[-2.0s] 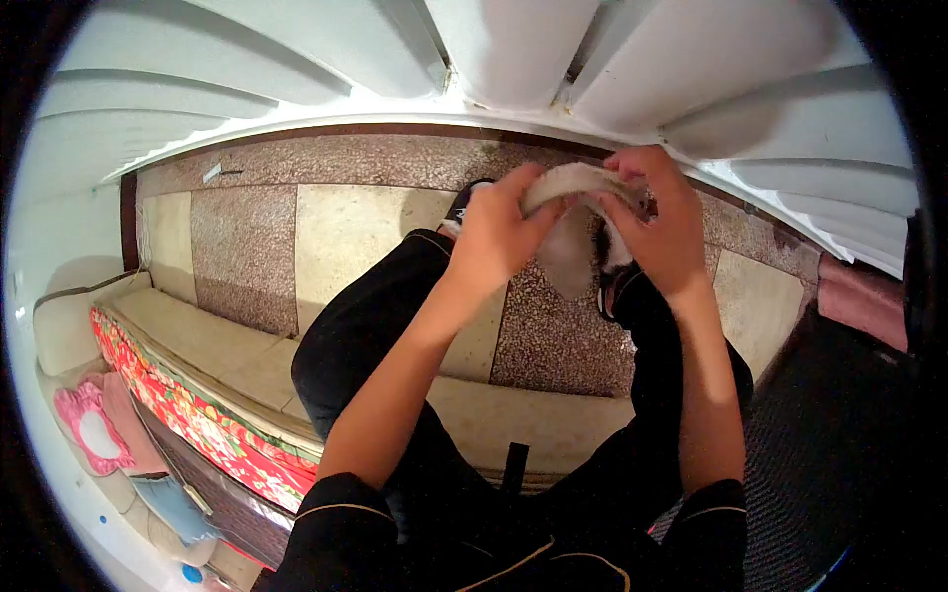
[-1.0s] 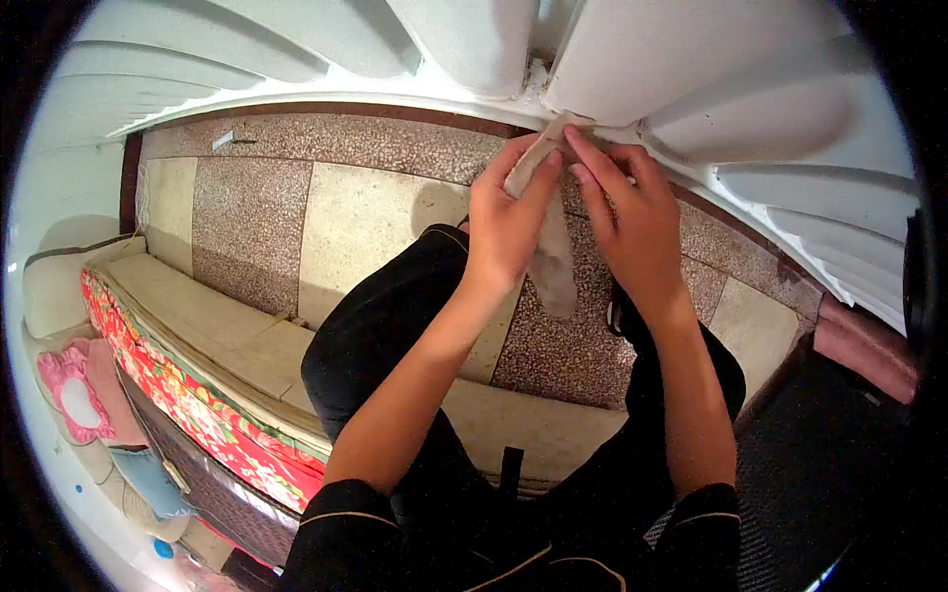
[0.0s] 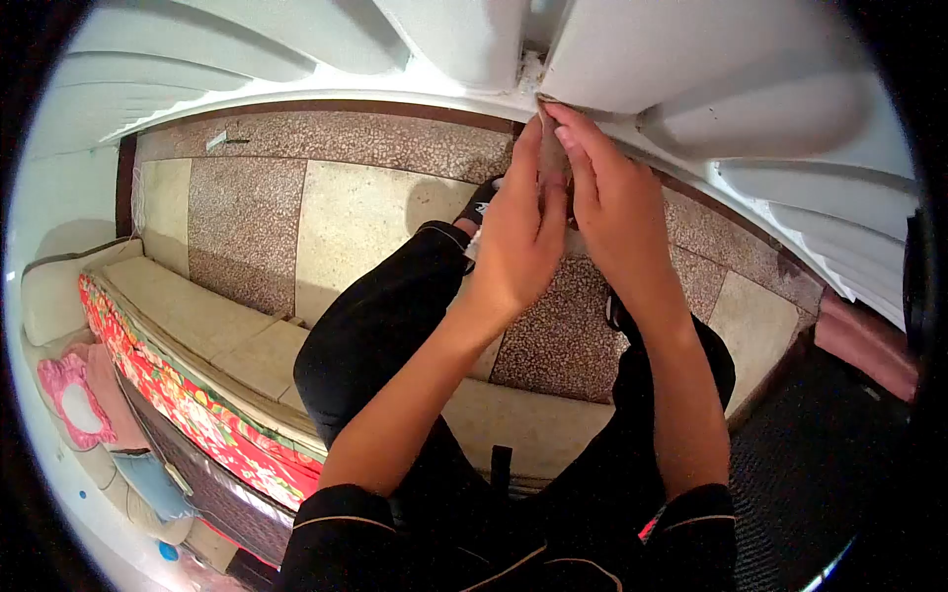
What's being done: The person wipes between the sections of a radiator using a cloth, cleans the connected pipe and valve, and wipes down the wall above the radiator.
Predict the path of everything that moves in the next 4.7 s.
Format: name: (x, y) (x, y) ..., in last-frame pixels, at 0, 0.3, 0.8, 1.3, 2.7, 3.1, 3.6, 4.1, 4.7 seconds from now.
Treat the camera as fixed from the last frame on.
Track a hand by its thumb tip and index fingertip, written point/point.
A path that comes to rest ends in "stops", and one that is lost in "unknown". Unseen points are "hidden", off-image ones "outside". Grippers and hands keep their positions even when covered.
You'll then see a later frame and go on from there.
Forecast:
beige cleaning cloth: (552, 160) (574, 164) (581, 170) (551, 170) (630, 190) (576, 183) (639, 123) (611, 171) (608, 172)
left hand: (555, 182)/(531, 123) (569, 192)/(556, 131) (574, 206)/(560, 126) (554, 190)/(531, 120) (624, 225)/(599, 143) (606, 216)/(565, 133) (644, 238)/(617, 147) (604, 243)/(597, 192) (612, 244)/(608, 186)
right hand: (573, 144)/(559, 108) (592, 167)/(576, 118) (589, 163)/(575, 122) (565, 156)/(552, 115) (644, 172)/(631, 125) (588, 167)/(565, 117) (637, 192)/(640, 129) (617, 194)/(647, 115) (613, 194)/(643, 118)

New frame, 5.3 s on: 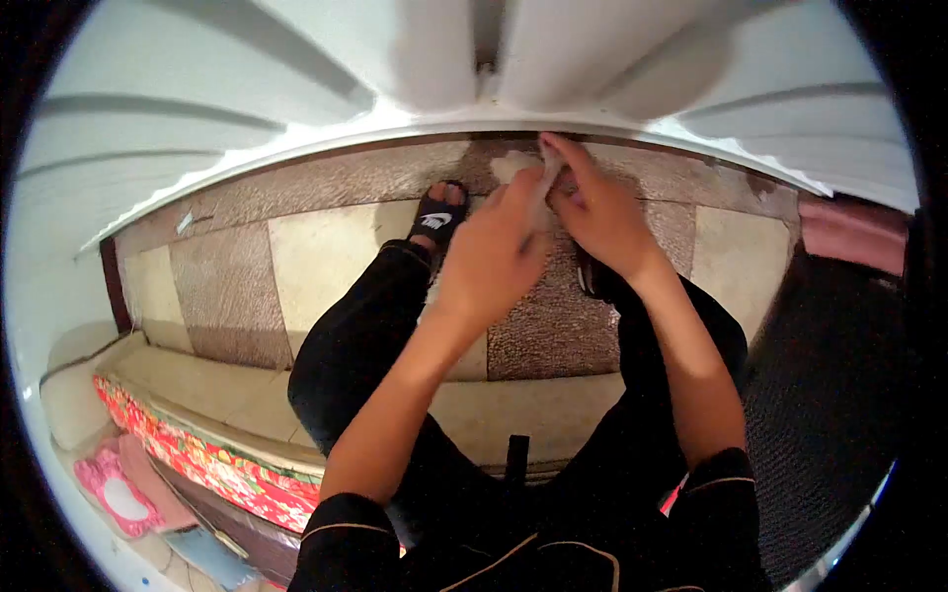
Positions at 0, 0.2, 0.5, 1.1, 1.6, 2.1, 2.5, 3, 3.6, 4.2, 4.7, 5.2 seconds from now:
beige cleaning cloth: (533, 181) (558, 165) (601, 176) (676, 179) (627, 177) (561, 166) (561, 167) (545, 172) (451, 174) (414, 161) (433, 159) (395, 163)
left hand: (530, 233)/(529, 173) (550, 226)/(580, 173) (585, 231)/(635, 205) (620, 237)/(682, 217) (621, 207)/(634, 153) (573, 190)/(555, 131) (564, 201)/(556, 179) (556, 215)/(541, 200) (393, 170)/(406, 152) (364, 158)/(377, 134) (374, 159)/(387, 139) (328, 171)/(341, 149)
right hand: (552, 192)/(549, 129) (591, 188)/(597, 143) (637, 211)/(635, 174) (700, 195)/(735, 164) (658, 176)/(658, 148) (590, 173)/(602, 99) (586, 164)/(600, 86) (583, 161)/(596, 96) (573, 164)/(572, 153) (534, 267)/(547, 264) (533, 277)/(548, 277) (507, 268)/(524, 268)

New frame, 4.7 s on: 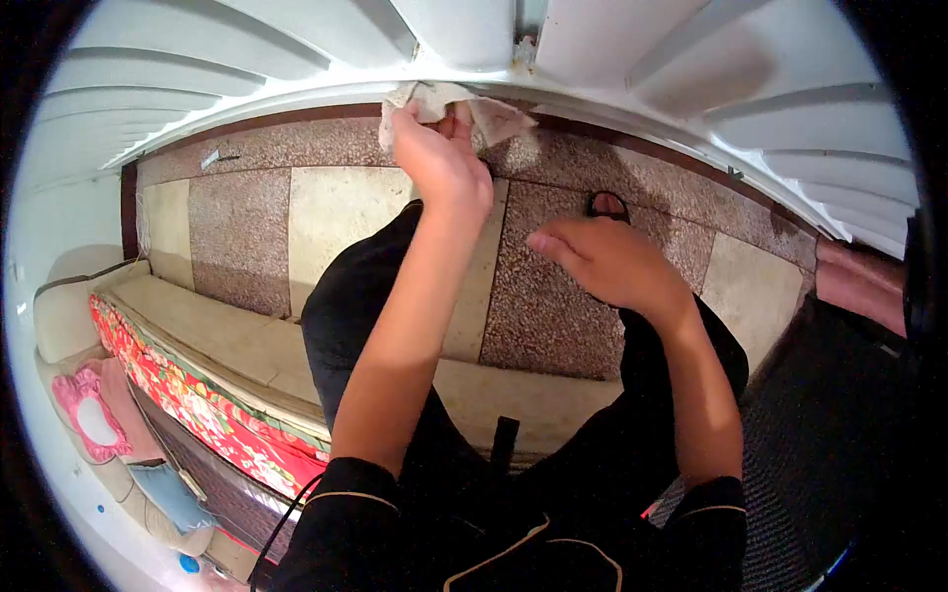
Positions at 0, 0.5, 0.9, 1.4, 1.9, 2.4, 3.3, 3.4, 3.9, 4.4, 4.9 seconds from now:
beige cleaning cloth: (462, 114) (425, 115) (442, 119) (538, 152) (600, 174) hidden (381, 224) (332, 206) (256, 130) (264, 151) (252, 110)
left hand: (406, 103)/(421, 89) (360, 110)/(376, 94) (411, 109)/(444, 106) (518, 82)/(546, 97) (385, 66)/(462, 30) (301, 109)/(370, 109) (390, 230)/(401, 228) (320, 234)/(337, 226) (246, 180)/(241, 104) (242, 133)/(253, 127) (246, 107)/(247, 96)
right hand: (541, 242)/(556, 250) (517, 232)/(534, 241) (565, 170)/(565, 161) (568, 147)/(583, 94) unknown

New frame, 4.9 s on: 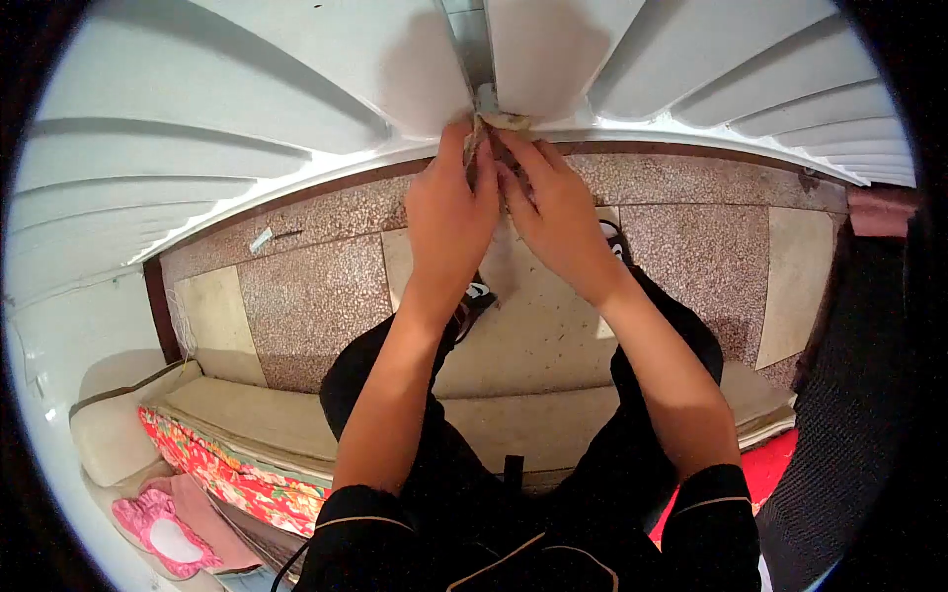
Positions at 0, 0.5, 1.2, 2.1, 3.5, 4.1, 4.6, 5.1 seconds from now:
beige cleaning cloth: (496, 148) (492, 114) (480, 150) (488, 132) (501, 190) (518, 187) (521, 163) (497, 141)
left hand: (489, 143)/(474, 129) (501, 163)/(490, 118) (499, 203)/(479, 158) (499, 173)/(484, 130) (492, 180)/(480, 169) (485, 172)/(475, 144) (494, 202)/(510, 139) (510, 183)/(486, 112)
right hand: (515, 170)/(503, 130) (496, 169)/(495, 121) (465, 211)/(469, 166) (482, 162)/(486, 122) (509, 198)/(510, 156) (543, 186)/(546, 168) (526, 137)/(534, 121) (500, 167)/(506, 138)

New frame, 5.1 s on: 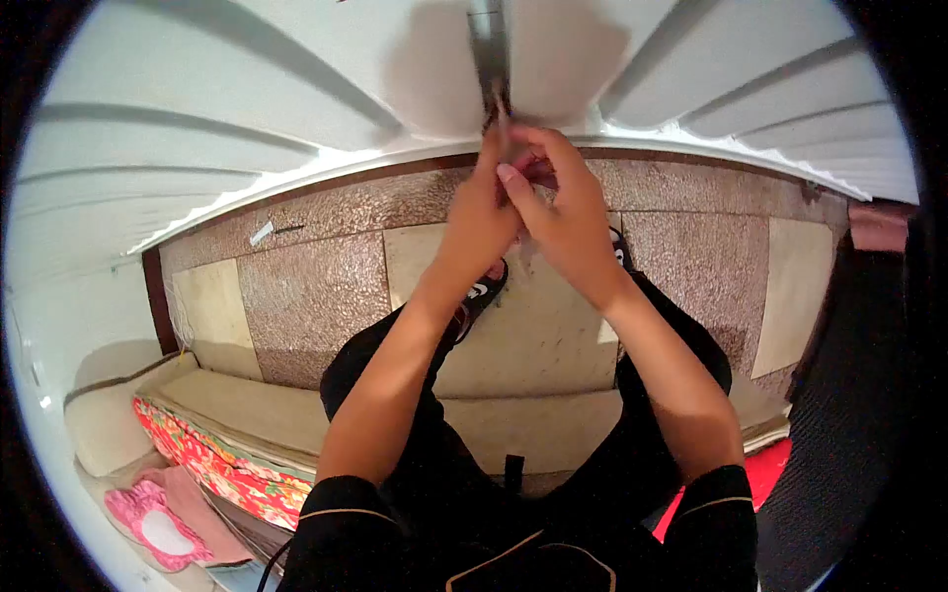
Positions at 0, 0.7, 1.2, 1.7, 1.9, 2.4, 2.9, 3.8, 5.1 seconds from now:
beige cleaning cloth: (507, 145) (560, 163) (552, 156) (574, 170) (543, 156) (528, 214) (532, 204) (537, 170) (587, 180)
left hand: (518, 187)/(496, 115) (550, 141)/(517, 93) (534, 150)/(502, 112) (542, 134)/(519, 110) (538, 152)/(507, 105) (510, 182)/(494, 136) (533, 229)/(528, 167) (521, 240)/(503, 150) (584, 259)/(570, 168)
right hand: (509, 172)/(516, 143) (581, 229)/(593, 205) (582, 234)/(591, 220) (576, 226)/(586, 206) (570, 234)/(575, 207) (602, 181)/(604, 173) (586, 176)/(572, 147) (584, 171)/(585, 170) (630, 178)/(630, 155)

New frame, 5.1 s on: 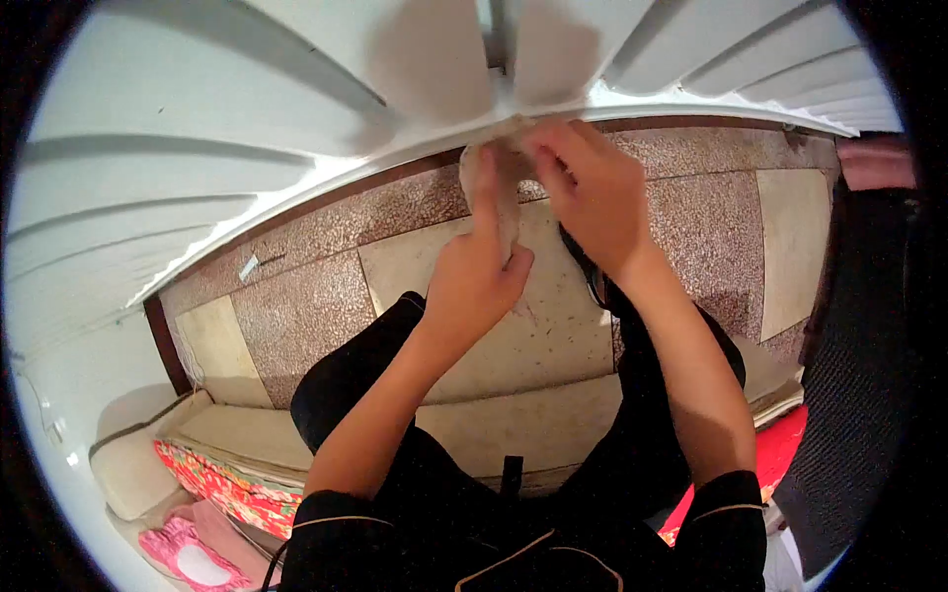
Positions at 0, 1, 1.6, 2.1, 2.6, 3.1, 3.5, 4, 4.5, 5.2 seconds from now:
beige cleaning cloth: (501, 170) (489, 143) (482, 159) (481, 149) (498, 158) (490, 145) (488, 147) (537, 188) (590, 187) (519, 223)
left hand: (520, 253)/(484, 161) (516, 233)/(496, 146) (510, 232)/(473, 144) (479, 195)/(463, 165) (490, 204)/(483, 195) (469, 179)/(456, 159) (472, 174)/(462, 161) (487, 198)/(475, 192) (538, 301)/(554, 280) (497, 284)/(472, 220)
right hand: (546, 158)/(538, 133) (476, 144)/(495, 74) (498, 149)/(500, 67) (493, 161)/(502, 68) (518, 171)/(513, 91) (532, 131)/(500, 66) (528, 125)/(506, 61) (576, 206)/(587, 150) (618, 155)/(606, 136) (558, 201)/(562, 185)

